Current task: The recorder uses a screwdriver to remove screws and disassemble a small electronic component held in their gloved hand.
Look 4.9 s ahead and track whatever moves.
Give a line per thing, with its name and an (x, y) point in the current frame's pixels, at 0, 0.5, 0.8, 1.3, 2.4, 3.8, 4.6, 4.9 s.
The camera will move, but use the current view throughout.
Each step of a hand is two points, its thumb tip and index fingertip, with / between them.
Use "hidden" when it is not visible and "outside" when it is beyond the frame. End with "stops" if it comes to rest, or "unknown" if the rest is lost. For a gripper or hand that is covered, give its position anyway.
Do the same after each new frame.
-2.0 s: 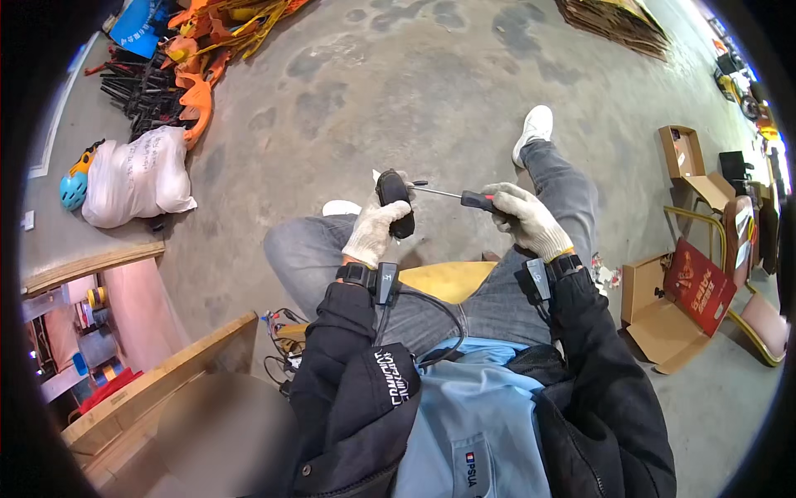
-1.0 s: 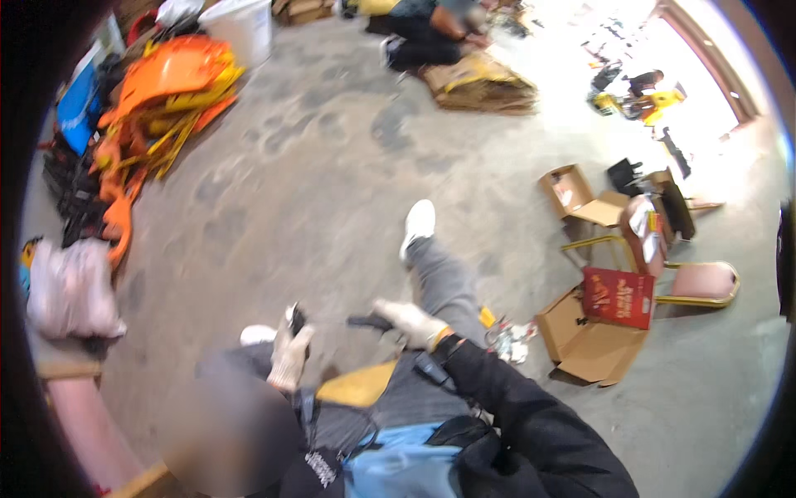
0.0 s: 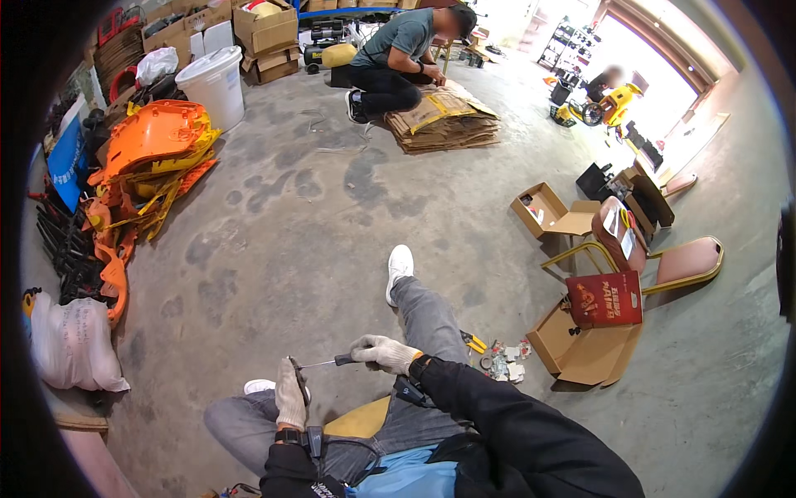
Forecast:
left hand: (283, 359)/(298, 363) (285, 369)/(296, 376) (290, 357)/(299, 362) (289, 357)/(300, 360) (290, 357)/(305, 367) (287, 359)/(304, 368) (305, 378)/(296, 371) (308, 377)/(298, 370)
right hand: (353, 351)/(354, 354) (356, 353)/(359, 357) (357, 335)/(358, 344) (362, 338)/(359, 337) (361, 329)/(362, 344) (358, 341)/(354, 342) (356, 348)/(359, 353) (358, 343)/(359, 345)

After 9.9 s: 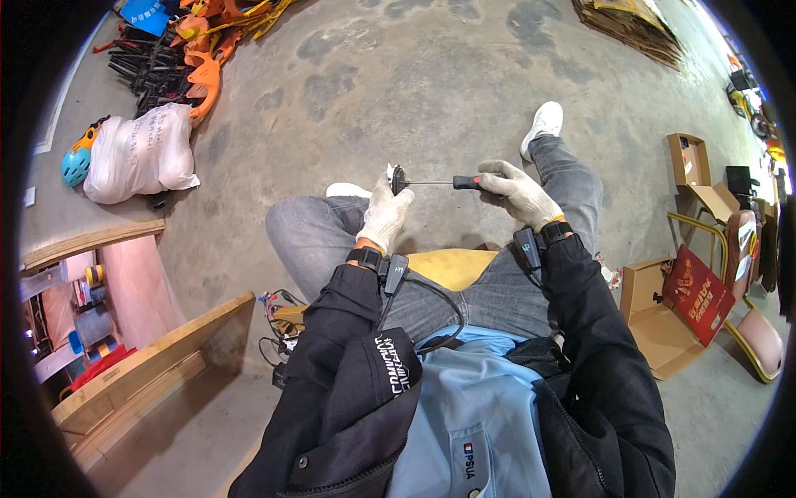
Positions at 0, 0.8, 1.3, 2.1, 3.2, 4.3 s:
black and red screwdriver: (458, 182) (458, 184) (456, 186) (457, 181) (458, 181) (482, 160)
left hand: (410, 192)/(400, 180) (412, 192)/(401, 179) (410, 192)/(400, 180) (409, 191)/(398, 176) (410, 191)/(400, 176) (417, 187)/(416, 167)

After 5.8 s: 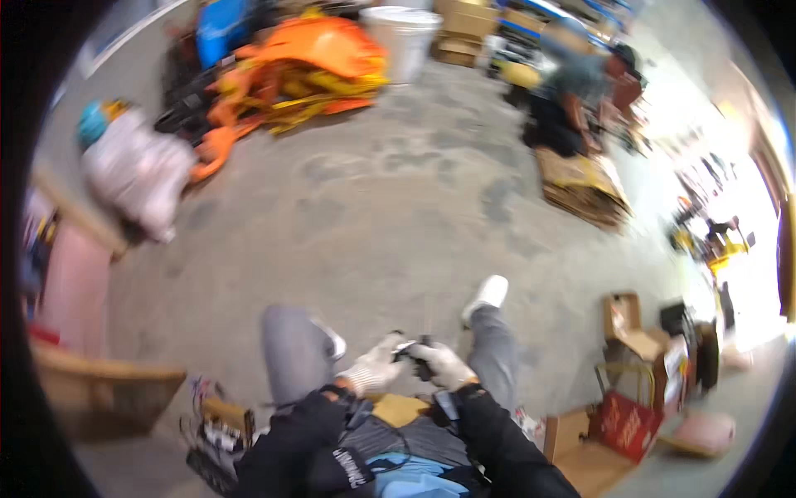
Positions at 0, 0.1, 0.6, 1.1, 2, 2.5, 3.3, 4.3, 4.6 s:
black oval electronic component: (405, 350) (395, 353) (395, 354) (405, 357) (407, 355) (378, 339) (367, 344) stops
black and red screwdriver: (425, 341) (419, 341) (423, 343) (428, 345) (425, 345) (429, 339) (439, 340) stops
left hand: (408, 360)/(406, 344) (395, 362)/(395, 345) (397, 367)/(398, 346) (403, 364)/(407, 350) (405, 362)/(412, 349) (391, 345)/(386, 337) (375, 342)/(370, 342) stops
right hand: (414, 346)/(410, 353) (406, 347)/(403, 358) (407, 349)/(403, 356) (413, 353)/(411, 356) (413, 352)/(407, 358) (416, 350)/(417, 357) (428, 347)/(429, 355) stops

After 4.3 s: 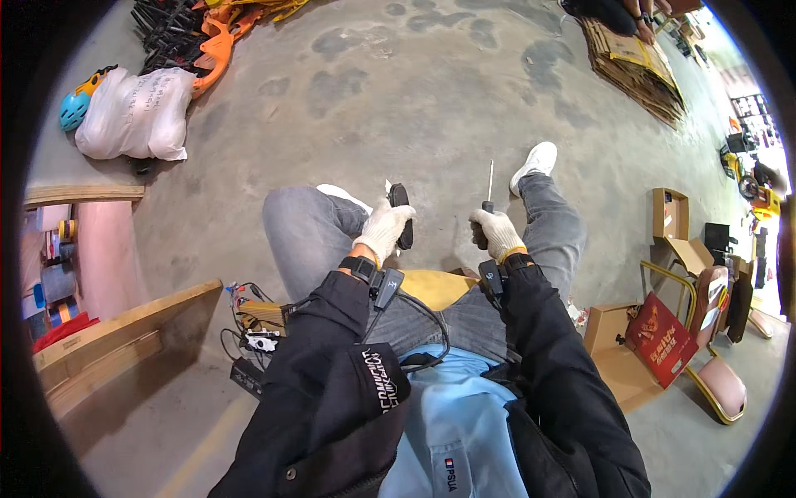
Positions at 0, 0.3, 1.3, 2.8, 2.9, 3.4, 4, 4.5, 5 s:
black oval electronic component: (402, 213) (403, 213) (409, 200) (385, 165) (374, 163) (368, 164) stops
black and red screwdriver: (488, 205) (489, 206) (471, 204) (462, 200) (449, 203) (447, 208) stops
left hand: (410, 211)/(402, 211) (411, 212)/(402, 213) (418, 193)/(414, 185) (408, 189)/(406, 169) (400, 186)/(399, 168) (393, 185)/(394, 163) stops
right hand: (475, 214)/(476, 222) (474, 213)/(477, 221) (458, 211)/(455, 217) (469, 215)/(462, 199) (466, 217)/(456, 203) (467, 223)/(453, 207) stops

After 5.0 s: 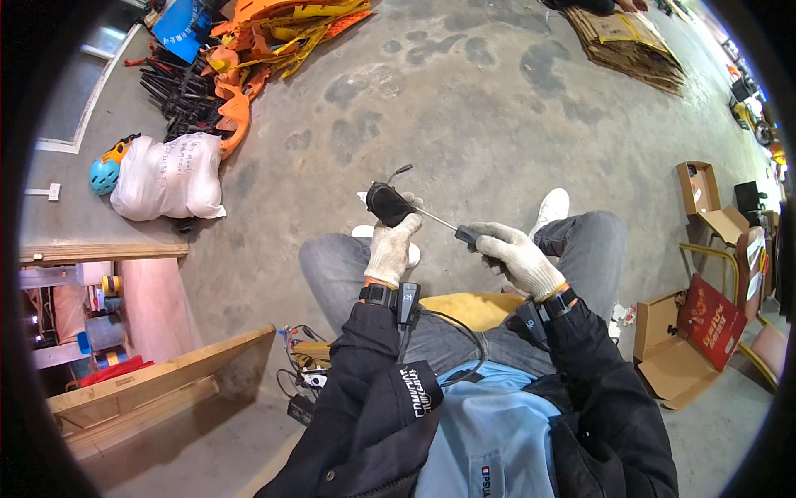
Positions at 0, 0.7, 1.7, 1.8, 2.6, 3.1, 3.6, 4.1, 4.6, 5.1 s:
black oval electronic component: (388, 204) (413, 209) (414, 222) (417, 221) (414, 221) (414, 222) (412, 221) (408, 224) (423, 218) (398, 220)
black and red screwdriver: (461, 233) (473, 240) (469, 232) (472, 231) (471, 237) (470, 234) (467, 233) (462, 228) (479, 232) (454, 233)
left hand: (415, 218)/(410, 198) (426, 228)/(418, 217) (424, 244)/(418, 247) (426, 246)/(419, 247) (425, 244)/(419, 246) (425, 246)/(418, 247) (420, 245)/(416, 248) (418, 246)/(414, 247) (434, 242)/(426, 247) (413, 244)/(414, 250)
right hand: (481, 243)/(469, 230) (488, 241)/(486, 253) (493, 227)/(496, 219) (492, 224)/(495, 219) (493, 225)/(494, 235) (497, 223)/(495, 233) (490, 220)/(487, 223) (486, 220)/(488, 212) (505, 219)/(500, 224) (481, 213)/(480, 235)

